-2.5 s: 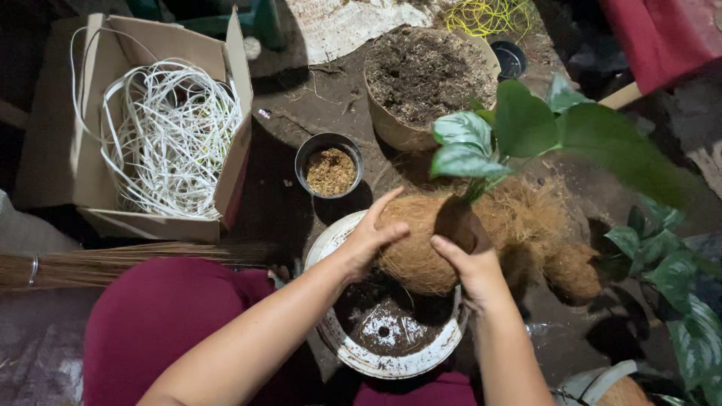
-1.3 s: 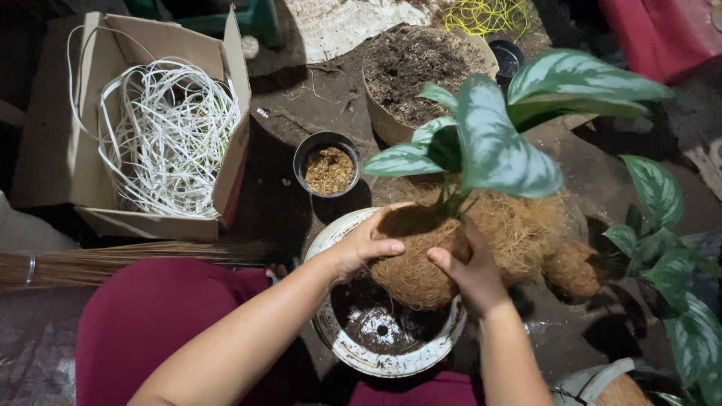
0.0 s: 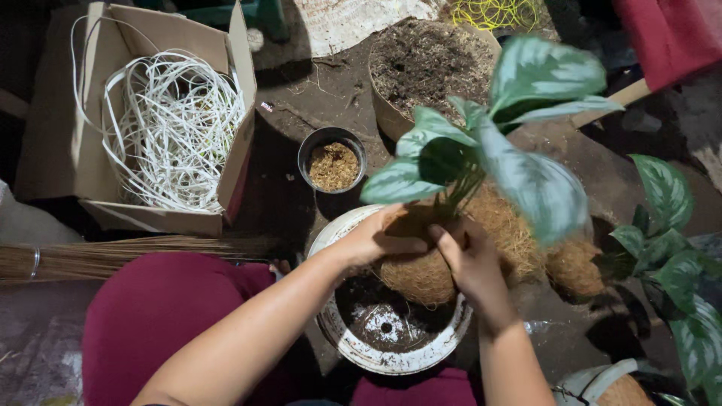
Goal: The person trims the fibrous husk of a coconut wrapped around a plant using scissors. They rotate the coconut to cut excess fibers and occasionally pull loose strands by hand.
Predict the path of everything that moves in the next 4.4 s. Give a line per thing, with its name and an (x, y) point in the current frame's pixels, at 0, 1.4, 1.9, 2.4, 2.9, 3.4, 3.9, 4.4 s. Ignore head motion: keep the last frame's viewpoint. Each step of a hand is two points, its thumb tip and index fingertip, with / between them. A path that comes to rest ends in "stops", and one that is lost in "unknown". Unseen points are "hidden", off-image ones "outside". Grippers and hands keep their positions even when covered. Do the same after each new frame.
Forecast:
leafy plant with coconut fiber ball: (420, 255) (423, 236) (419, 244) (416, 265) (424, 248) (427, 257) (419, 255) (426, 252)
left hand: (422, 250)/(429, 212) (408, 205)/(408, 191) (408, 212)/(414, 199) (406, 222)/(410, 211) (401, 226)/(412, 206) (405, 212)/(417, 215) (413, 218)/(407, 210) (425, 237)/(413, 206)
right hand: (443, 232)/(450, 224) (475, 216)/(460, 206) (451, 224)/(448, 208) (432, 245)/(438, 221) (443, 242)/(459, 200) (440, 234)/(446, 216) (423, 232)/(435, 214) (437, 228)/(450, 206)

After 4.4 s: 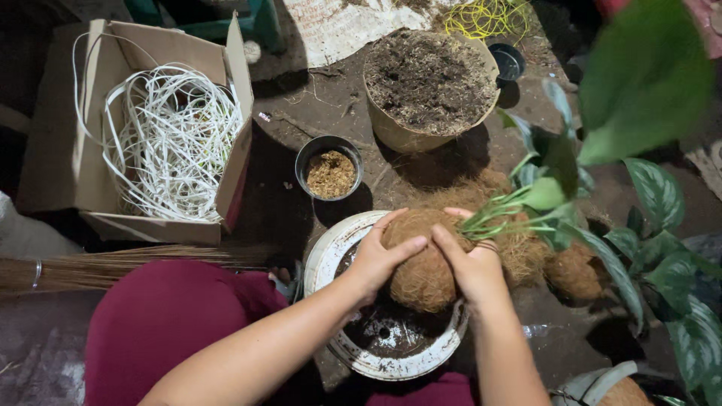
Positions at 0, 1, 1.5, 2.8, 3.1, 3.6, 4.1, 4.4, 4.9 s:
leafy plant with coconut fiber ball: (424, 258) (427, 249) (418, 271) (419, 251) (429, 233) (413, 207) (389, 207) (399, 218) (381, 204)
scissors with light blue handles: hidden hidden hidden hidden (431, 279) (431, 279) (431, 279) (431, 279) (444, 270)
left hand: (423, 243)/(411, 213) (403, 216)/(409, 205) (402, 219)/(421, 229) (376, 201)/(411, 216) (376, 194)/(419, 204) (351, 178)/(400, 182) (328, 185)/(382, 191) (340, 187)/(395, 200) (326, 181)/(383, 183)
right hand: (434, 234)/(446, 212) (446, 231)/(449, 214) (424, 253)/(429, 238) (477, 221)/(439, 214) (496, 210)/(460, 194) (483, 215)/(452, 209) (481, 256)/(486, 273) (436, 274)/(452, 235) (444, 311)/(444, 317)

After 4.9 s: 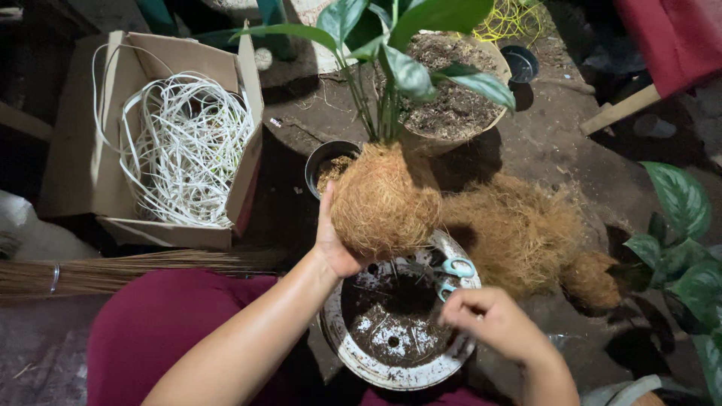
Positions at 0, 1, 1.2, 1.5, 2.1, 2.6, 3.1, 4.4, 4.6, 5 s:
leafy plant with coconut fiber ball: (385, 205) (407, 233) (403, 225) (393, 213) (388, 206) (414, 228) (408, 224) (441, 234) stops
left hand: (329, 182)/(386, 184) (354, 202)/(401, 209) (348, 200)/(397, 207) (335, 194)/(386, 199) (331, 192)/(379, 197) (380, 236)/(381, 213) (368, 218)/(380, 201) (382, 207)/(421, 210) (381, 209)/(422, 207) (371, 203)/(416, 201)
right hand: (448, 316)/(447, 321) (531, 321)/(493, 318) (498, 325)/(463, 339) (455, 306)/(461, 284) (418, 364)/(438, 365) (394, 274)/(394, 274) (309, 378)/(320, 369) (513, 238)/(477, 217) (523, 240)/(481, 208) (526, 244)/(480, 210)

